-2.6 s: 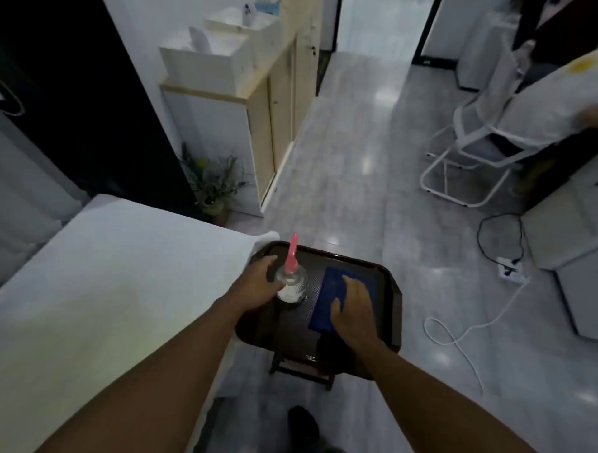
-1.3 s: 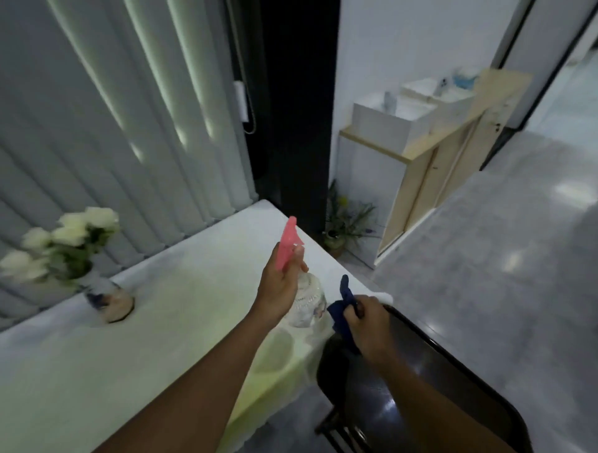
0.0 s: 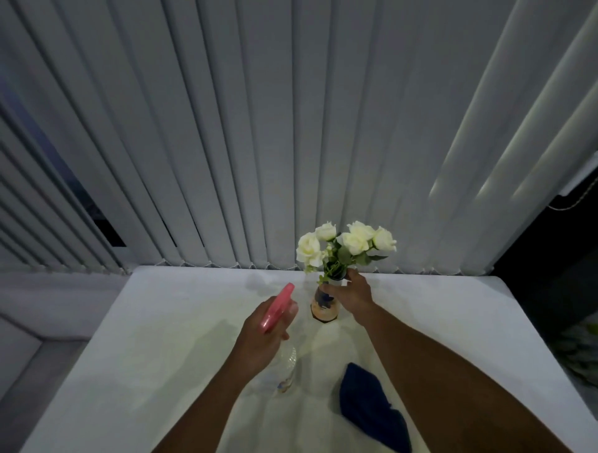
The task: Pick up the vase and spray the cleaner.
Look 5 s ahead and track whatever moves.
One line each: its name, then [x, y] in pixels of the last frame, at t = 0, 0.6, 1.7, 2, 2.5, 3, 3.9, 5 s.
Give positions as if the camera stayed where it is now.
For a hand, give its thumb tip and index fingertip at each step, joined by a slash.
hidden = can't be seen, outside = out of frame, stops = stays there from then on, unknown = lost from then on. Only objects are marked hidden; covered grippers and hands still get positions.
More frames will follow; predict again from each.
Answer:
clear spray bottle with pink trigger: [278, 347] [273, 321] [251, 294] [220, 263] [232, 268] [293, 297] [254, 327] [261, 338]
blue-patterned vase of white roses: [332, 282] [348, 217] [371, 118] [369, 116] [351, 120] [326, 128] [334, 242] [324, 279]
left hand: [293, 304]/[294, 290] [282, 254]/[292, 279] [275, 205]/[285, 238] [259, 177]/[268, 213] [271, 182]/[277, 216] [317, 212]/[321, 253] [274, 298]/[275, 293] [292, 302]/[294, 290]
right hand: [322, 285]/[337, 274] [336, 219]/[346, 215] [360, 118]/[362, 115] [362, 116]/[356, 110] [335, 118]/[348, 121] [297, 114]/[333, 116] [320, 243]/[335, 243] [322, 298]/[337, 282]

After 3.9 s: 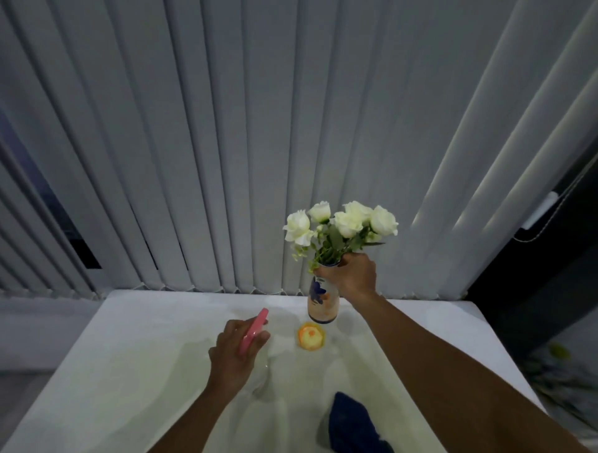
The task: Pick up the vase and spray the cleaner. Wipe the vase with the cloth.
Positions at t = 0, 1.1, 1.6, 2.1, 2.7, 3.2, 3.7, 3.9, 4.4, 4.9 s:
clear spray bottle with pink trigger: [250, 360] [260, 371] stops
dark blue cloth: [355, 427] [355, 427] [360, 424] [387, 284] [374, 222] [384, 219] [401, 223] [392, 193] [379, 207] [378, 234]
blue-patterned vase of white roses: [327, 271] [313, 306] [317, 305] [330, 264] [327, 186] [346, 170] [363, 165] [357, 146] [337, 137] [356, 142]
left hand: [267, 328]/[268, 322] [284, 331]/[286, 318] [329, 306]/[312, 297] [339, 260]/[326, 259] [347, 163]/[328, 174] [373, 150]/[352, 164] [392, 145]/[369, 156] [379, 134]/[366, 146] [351, 128]/[346, 134] [374, 134]/[358, 141]
right hand: [313, 272]/[328, 272] [312, 326]/[326, 310] [349, 427]/[354, 420] [382, 274]/[381, 275] [351, 250]/[344, 213] [347, 251]/[331, 215] [379, 237]/[386, 194] [366, 198]/[376, 154] [361, 192]/[340, 195] [368, 211]/[335, 222]

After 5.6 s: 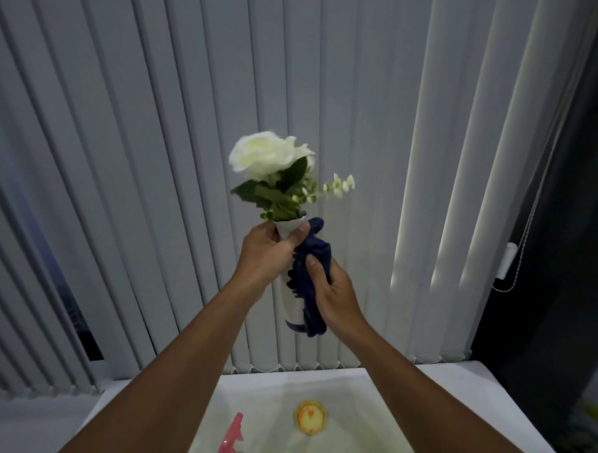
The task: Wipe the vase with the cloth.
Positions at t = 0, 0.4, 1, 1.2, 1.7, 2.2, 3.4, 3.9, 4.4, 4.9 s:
dark blue cloth: [313, 276] [317, 328] [314, 314] [313, 283] [319, 326] [326, 302] [318, 299] [313, 309] [308, 302] [314, 309]
blue-patterned vase of white roses: [292, 234] [295, 234] [291, 235] [297, 238] [293, 244] [299, 239] [297, 253] [304, 251] [297, 240] [295, 243]
left hand: [305, 222]/[299, 227] [308, 221]/[301, 223] [313, 222]/[290, 217] [314, 229]/[302, 219] [303, 235]/[301, 228] [306, 229]/[304, 218] [305, 238]/[310, 237] [310, 241]/[308, 248] [310, 246]/[306, 239] [303, 247]/[305, 245]
right hand: [313, 260]/[300, 262] [325, 293]/[299, 302] [320, 287]/[307, 289] [317, 250]/[304, 251] [306, 298]/[303, 290] [307, 285]/[309, 273] [299, 289]/[303, 270] [289, 314]/[315, 280] [299, 287]/[312, 259] [290, 317]/[312, 273]

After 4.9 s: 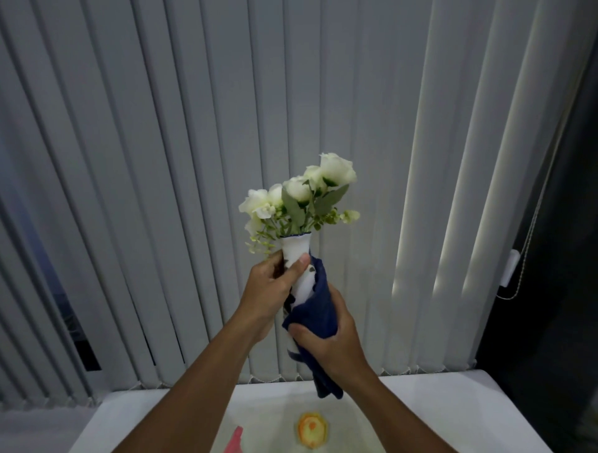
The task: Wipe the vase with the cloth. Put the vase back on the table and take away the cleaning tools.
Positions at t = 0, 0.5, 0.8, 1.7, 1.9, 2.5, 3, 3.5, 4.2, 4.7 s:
clear spray bottle with pink trigger: [235, 444] [235, 444] [235, 444] [235, 444] [235, 444] [235, 444] [235, 444] [235, 444] outside outside
dark blue cloth: [316, 319] [313, 308] [320, 349] [321, 345] [323, 319] [348, 412] outside outside outside outside
blue-patterned vase of white roses: [296, 252] [299, 255] [294, 268] [304, 276] [305, 289] [312, 366] [315, 386] [315, 388] stops
left hand: [304, 256]/[307, 254] [315, 247]/[302, 259] [308, 257]/[293, 267] [319, 273]/[304, 277] [320, 287]/[304, 290] [324, 363]/[305, 353] [322, 388]/[305, 377] [320, 406]/[302, 397] outside outside/[297, 443]
right hand: [291, 328]/[313, 282] [286, 330]/[321, 287] [307, 347]/[303, 343] [320, 312]/[307, 320] [314, 318]/[306, 312] [350, 421]/[344, 425] outside outside outside outside

